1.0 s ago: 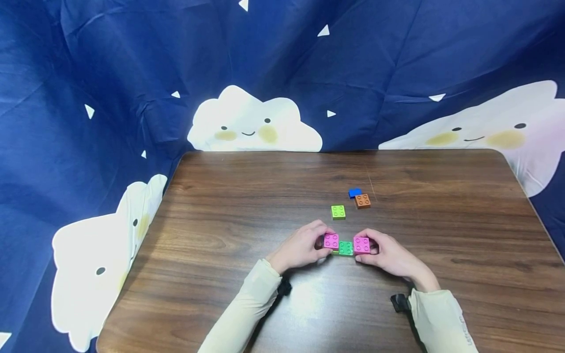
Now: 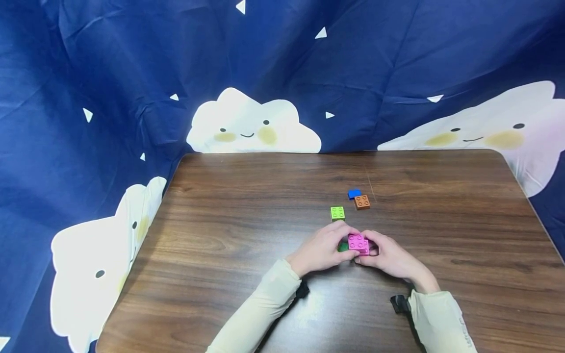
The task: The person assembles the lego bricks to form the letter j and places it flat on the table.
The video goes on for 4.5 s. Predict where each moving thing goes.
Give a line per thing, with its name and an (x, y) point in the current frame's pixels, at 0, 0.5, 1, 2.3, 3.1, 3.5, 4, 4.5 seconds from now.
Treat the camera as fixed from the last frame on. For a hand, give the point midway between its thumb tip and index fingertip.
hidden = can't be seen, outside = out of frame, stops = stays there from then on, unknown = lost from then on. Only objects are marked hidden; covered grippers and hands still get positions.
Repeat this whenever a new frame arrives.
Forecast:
left hand: (364, 244) (369, 245) (369, 246) (362, 250) (365, 249) (346, 249) (341, 250) (340, 250)
right hand: (361, 252) (361, 248) (361, 251) (361, 252) (375, 231) (373, 211) (367, 203) (368, 205)

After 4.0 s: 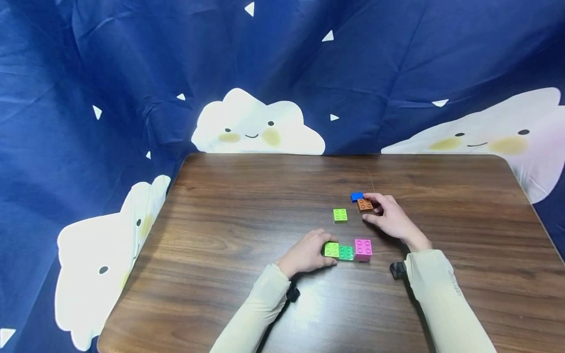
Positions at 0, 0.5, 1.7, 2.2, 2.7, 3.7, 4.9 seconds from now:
orange square lego brick: (365, 205) (365, 205) (366, 212) (367, 212) (372, 211) (374, 217) (366, 240)
right hand: (371, 205) (371, 208) (372, 213) (372, 215) (376, 213) (378, 217) (366, 242)

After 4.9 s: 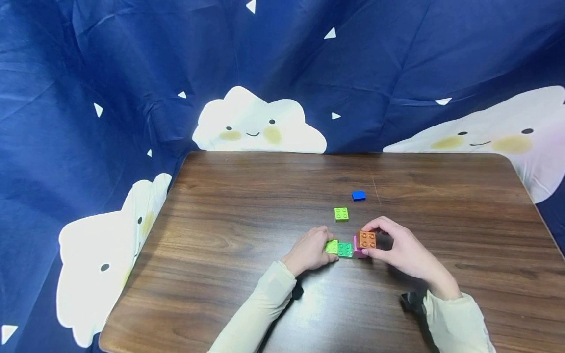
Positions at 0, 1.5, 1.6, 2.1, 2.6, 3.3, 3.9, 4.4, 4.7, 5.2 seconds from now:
right hand: (367, 241) (366, 243) (366, 243) (364, 242) (364, 240) (364, 243) (362, 243) (376, 221) (370, 219) (354, 216)

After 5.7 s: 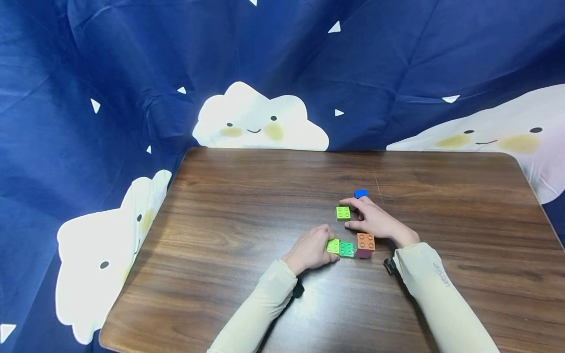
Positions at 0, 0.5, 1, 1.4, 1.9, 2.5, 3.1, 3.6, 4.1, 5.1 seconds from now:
lime green square lego brick: (343, 213) (343, 214) (345, 214) (346, 214) (350, 213) (362, 210) (372, 210) (376, 213) (376, 218) (371, 236)
right hand: (349, 213) (350, 214) (351, 216) (352, 216) (356, 214) (368, 211) (377, 212) (381, 215) (381, 220) (377, 238)

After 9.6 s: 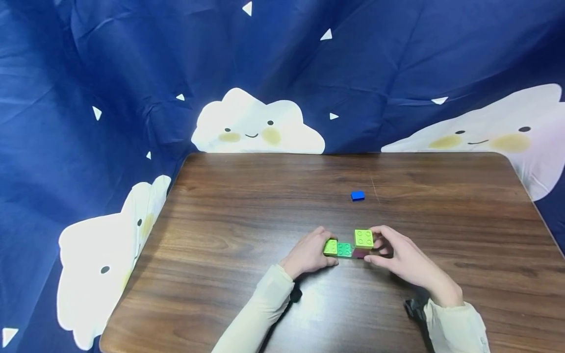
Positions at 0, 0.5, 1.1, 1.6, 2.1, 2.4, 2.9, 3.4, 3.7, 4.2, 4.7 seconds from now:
lime green square lego brick: (364, 238) (362, 238) (364, 220) (360, 215) (359, 215) stops
right hand: (370, 245) (369, 245) (373, 237) (370, 236) (369, 238) (369, 239) (367, 238) (368, 237) (371, 229) (374, 210) (370, 196)

